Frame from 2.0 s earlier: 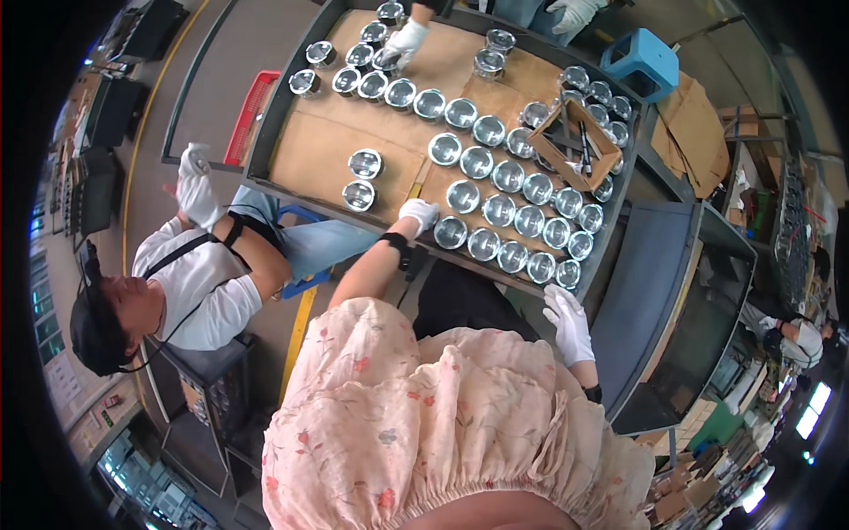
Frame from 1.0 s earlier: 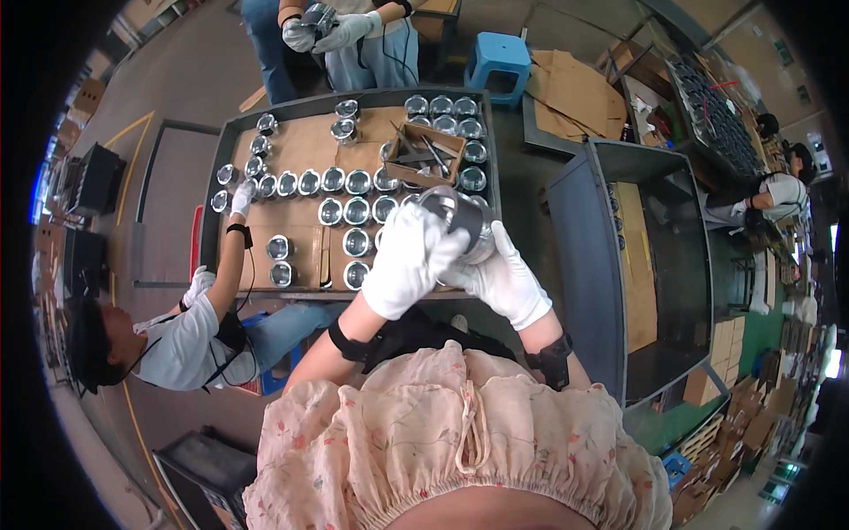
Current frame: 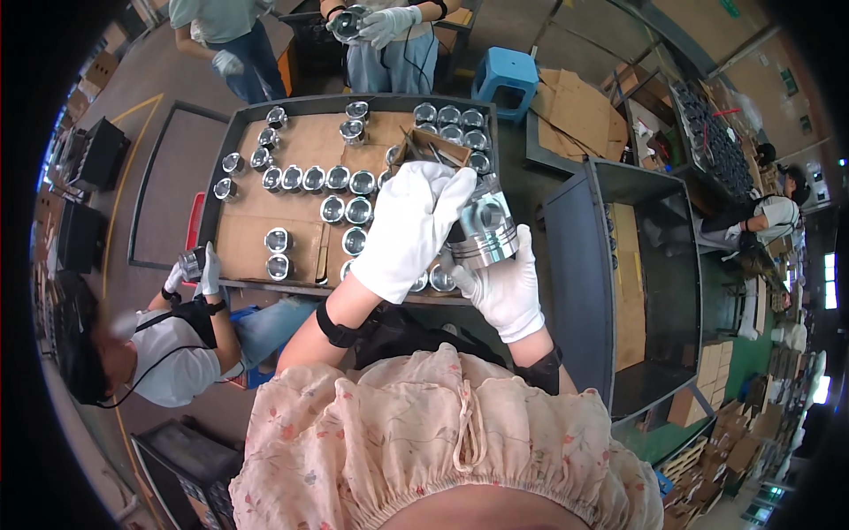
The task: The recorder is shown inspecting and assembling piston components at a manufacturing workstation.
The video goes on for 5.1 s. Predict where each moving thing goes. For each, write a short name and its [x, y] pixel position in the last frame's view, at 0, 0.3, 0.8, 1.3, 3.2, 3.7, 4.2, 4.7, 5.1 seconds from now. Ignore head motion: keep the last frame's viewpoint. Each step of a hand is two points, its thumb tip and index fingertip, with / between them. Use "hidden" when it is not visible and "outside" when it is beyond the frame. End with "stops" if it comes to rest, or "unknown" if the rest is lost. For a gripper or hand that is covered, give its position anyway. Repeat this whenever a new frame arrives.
silver piston with dark skirt: [479, 225] [475, 226] [456, 225] [459, 219] [481, 238] [514, 253] [419, 248] [310, 259] [304, 271]
left hand: [457, 191]/[455, 178] [462, 195]/[453, 197] [435, 194]/[445, 189] [432, 206]/[443, 186] [489, 268]/[475, 200] [508, 283]/[511, 214] [440, 286]/[428, 263] [328, 264]/[322, 262] [315, 274]/[316, 272]
right hand: [522, 225]/[469, 210] [524, 224]/[463, 216] [441, 267]/[482, 206] [501, 217]/[439, 224] [541, 226]/[503, 198] [468, 260]/[472, 226] [463, 218]/[437, 220] [424, 263]/[417, 264] [445, 279]/[439, 276]

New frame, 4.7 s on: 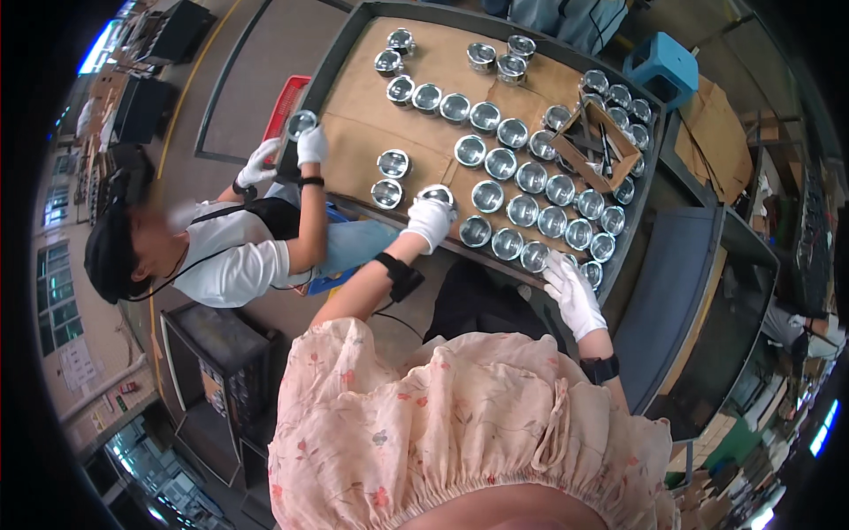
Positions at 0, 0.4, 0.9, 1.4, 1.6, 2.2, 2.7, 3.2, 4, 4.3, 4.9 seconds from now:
silver piston with dark skirt: [436, 204] [416, 204] stops
silver piston with dark skirt: [470, 150] [470, 150] [477, 151] [459, 171] [495, 201] [674, 319] [693, 311] [698, 330] [674, 311] [664, 305] [678, 300]
left hand: [450, 210]/[443, 205] [424, 206]/[425, 203] [489, 152]/[486, 152] [437, 150]/[452, 159] [501, 209]/[507, 191] [625, 305]/[630, 293] [642, 270]/[663, 218] [680, 279]/[690, 264] [666, 247]/[662, 246] [651, 245]/[660, 227] [560, 234]/[573, 212]
right hand: [565, 263]/[552, 254] [575, 283]/[566, 273] [588, 295]/[580, 286] [586, 299]/[579, 289] [582, 277]/[574, 266] [663, 313]/[660, 264] [642, 318]/[716, 294] [692, 304]/[664, 277] [654, 301]/[672, 258] [675, 287]/[623, 274] [688, 298]/[648, 269]

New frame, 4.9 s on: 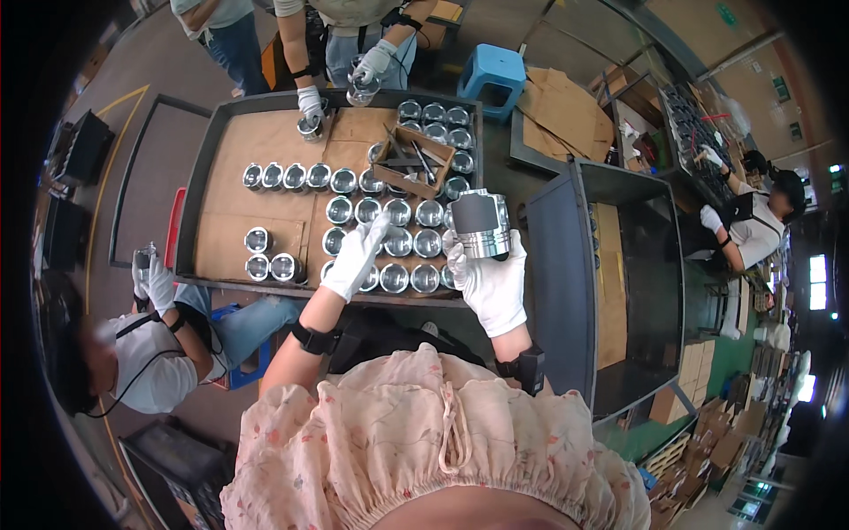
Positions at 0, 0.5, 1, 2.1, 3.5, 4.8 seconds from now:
silver piston with dark skirt: [480, 224] [455, 236] [392, 290] [426, 525] [394, 506] hidden
left hand: [378, 234]/[384, 213] [404, 222]/[420, 215] [354, 295]/[354, 272] [420, 526]/[421, 523] [391, 506]/[392, 504] [325, 493]/[320, 485]
right hand: [518, 229]/[458, 222] [495, 235]/[439, 233] [426, 276]/[383, 296] [390, 450]/[398, 436] [428, 490]/[432, 484] [440, 440]/[443, 435]

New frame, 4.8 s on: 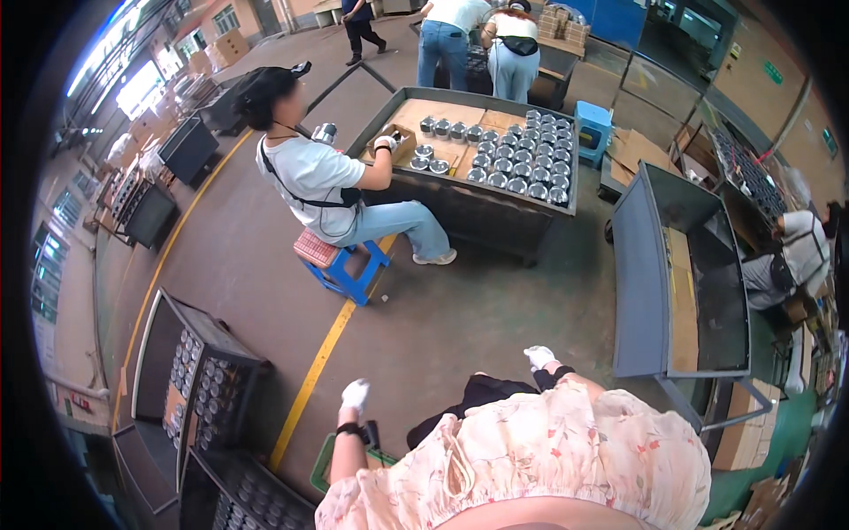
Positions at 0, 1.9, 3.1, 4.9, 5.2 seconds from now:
silver piston with dark skirt: [478, 175] [475, 172] [518, 96] [563, 79] [561, 82]
left hand: [369, 385]/[366, 381] [478, 185]/[472, 191] [514, 102]/[523, 103] [557, 75]/[560, 78] [545, 80]/[553, 83]
right hand: [519, 355]/[522, 357] [592, 294]/[590, 296] [554, 103]/[549, 106] [586, 103]/[560, 94] [576, 97]/[567, 97]

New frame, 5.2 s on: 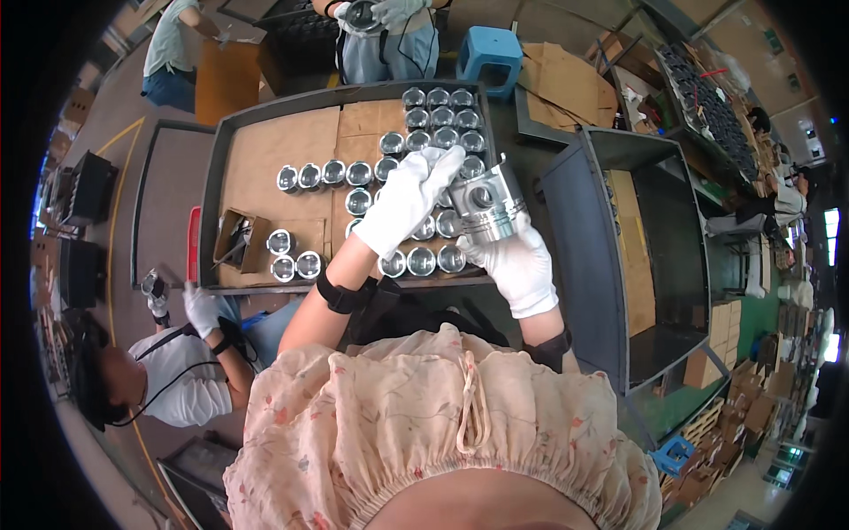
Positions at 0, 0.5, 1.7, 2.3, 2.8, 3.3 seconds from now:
silver piston with dark skirt: [487, 204] [475, 207] [484, 216] [420, 296] [408, 460] [474, 517]
left hand: [441, 163]/[460, 154] [461, 172]/[477, 175] [452, 199]/[464, 185] [377, 298]/[390, 279] [403, 479]/[391, 465] [462, 523]/[465, 514]
right hand: [520, 215]/[494, 187] [485, 230]/[500, 189] [521, 213]/[465, 210] [448, 277]/[416, 307] [396, 447]/[412, 470] [453, 366]/[460, 361]

